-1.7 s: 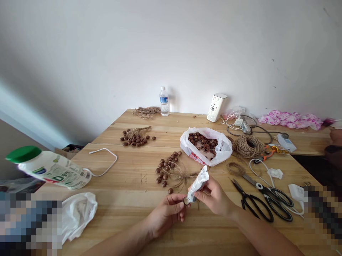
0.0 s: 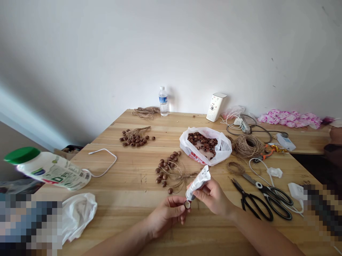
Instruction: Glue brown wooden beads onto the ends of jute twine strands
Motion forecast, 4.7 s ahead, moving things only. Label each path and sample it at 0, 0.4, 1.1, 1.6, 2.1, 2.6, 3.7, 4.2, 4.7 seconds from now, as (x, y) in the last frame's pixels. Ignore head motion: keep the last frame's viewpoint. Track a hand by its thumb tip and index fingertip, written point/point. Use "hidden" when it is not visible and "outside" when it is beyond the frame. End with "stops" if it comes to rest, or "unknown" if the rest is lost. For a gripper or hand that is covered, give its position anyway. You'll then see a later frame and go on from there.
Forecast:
B-7000 glue tube: (198, 183) (200, 181) (203, 178) (220, 192) (226, 192) stops
brown bead half with pale inside: (188, 205) (188, 206) (187, 206) (191, 221) (188, 208) (187, 202) (186, 204) (186, 202) (185, 200)
left hand: (186, 208)/(189, 205) (186, 209)/(190, 206) (186, 209)/(189, 204) (188, 225)/(192, 222) (188, 211)/(191, 207) (186, 206)/(189, 202) (189, 206)/(189, 203) (188, 204)/(190, 201) (186, 201)/(190, 200)
right hand: (194, 191)/(192, 185) (195, 189)/(194, 183) (200, 185)/(200, 177) (222, 182)/(220, 188) (197, 195)/(196, 199) (198, 196)/(197, 200) (194, 196)/(192, 199) (187, 192)/(184, 191) (190, 192)/(182, 193)

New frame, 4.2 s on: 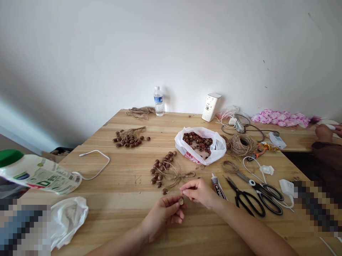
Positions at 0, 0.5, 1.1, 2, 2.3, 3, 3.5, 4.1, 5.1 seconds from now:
right hand: (182, 192)/(179, 190) (185, 192)/(177, 193) (186, 191)/(177, 193) (185, 196)/(175, 197) (184, 193)/(177, 192) (183, 193)/(176, 194) (183, 193)/(176, 194) (185, 197)/(177, 194) (184, 198)/(177, 196)

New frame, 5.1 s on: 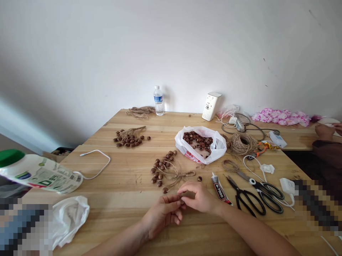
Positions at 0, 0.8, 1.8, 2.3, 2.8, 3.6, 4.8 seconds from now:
brown bead half: (199, 178) (199, 178) (199, 178) (199, 179) (196, 186) (191, 198) (183, 200)
right hand: (184, 197)/(177, 195) (183, 198)/(177, 195) (207, 176)/(201, 172) (201, 180)/(198, 183) (197, 190)/(189, 184) (196, 201)/(191, 201) (186, 204)/(184, 201)

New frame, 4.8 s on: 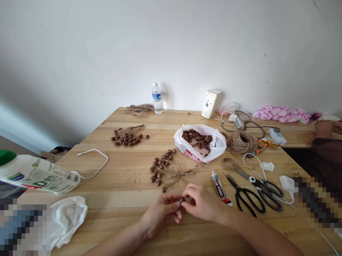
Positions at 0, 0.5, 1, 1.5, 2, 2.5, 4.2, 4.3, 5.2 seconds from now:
brown bead half with pale inside: (182, 201) (182, 201) (181, 202) (180, 202) (180, 198) (181, 199) (173, 202) (169, 201) (168, 208)
brown bead half: (182, 199) (181, 199) (181, 200) (181, 200) (180, 197) (181, 199) (174, 200) (170, 199) (168, 206)
left hand: (182, 203)/(186, 200) (182, 203)/(185, 199) (184, 203)/(187, 199) (181, 201)/(186, 196) (181, 201)/(178, 199) (182, 203)/(177, 200) (183, 228)/(170, 240) unknown
right hand: (185, 203)/(183, 200) (184, 204)/(182, 201) (184, 203)/(183, 204) (181, 204)/(184, 200) (182, 203)/(182, 202) (182, 205)/(185, 206) (178, 205)/(178, 199) (175, 202)/(176, 197) (177, 201)/(177, 209)

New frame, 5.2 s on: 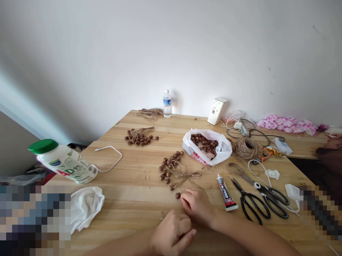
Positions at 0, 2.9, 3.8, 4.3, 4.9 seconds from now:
brown bead half: hidden hidden (196, 185) (193, 190) (190, 190)
right hand: (185, 199)/(184, 206) (204, 148)/(200, 145) (195, 188)/(194, 186) (197, 189)/(189, 187) (196, 193)/(186, 187)

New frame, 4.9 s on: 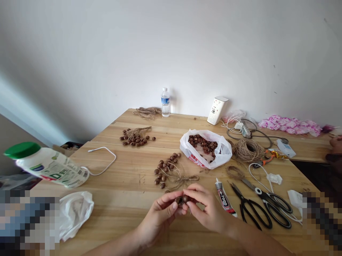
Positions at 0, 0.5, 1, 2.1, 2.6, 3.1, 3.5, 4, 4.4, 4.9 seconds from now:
hollow brown bead half: (180, 203) (180, 205) (182, 210) (183, 214) (184, 213) (186, 220) (191, 237) (189, 223) (186, 217) (185, 210)
brown bead half: (185, 199) (185, 204) (184, 209) (185, 213) (185, 212) (189, 218) (193, 228) (206, 183) (202, 180) (202, 180)
left hand: (177, 205)/(182, 194) (178, 206)/(181, 198) (180, 206)/(182, 205) (183, 216)/(186, 210) (180, 207)/(185, 210) (186, 215)/(189, 222) (190, 230)/(193, 242) (188, 224)/(192, 218) (184, 215)/(188, 214) (181, 212)/(185, 202)
right hand: (191, 203)/(181, 197) (190, 208)/(182, 202) (189, 215)/(178, 206) (187, 218)/(181, 212) (190, 218)/(181, 208) (190, 223)/(186, 224) (197, 225)/(198, 232) (211, 182)/(209, 186) (225, 179)/(214, 178) (223, 194)/(215, 192)

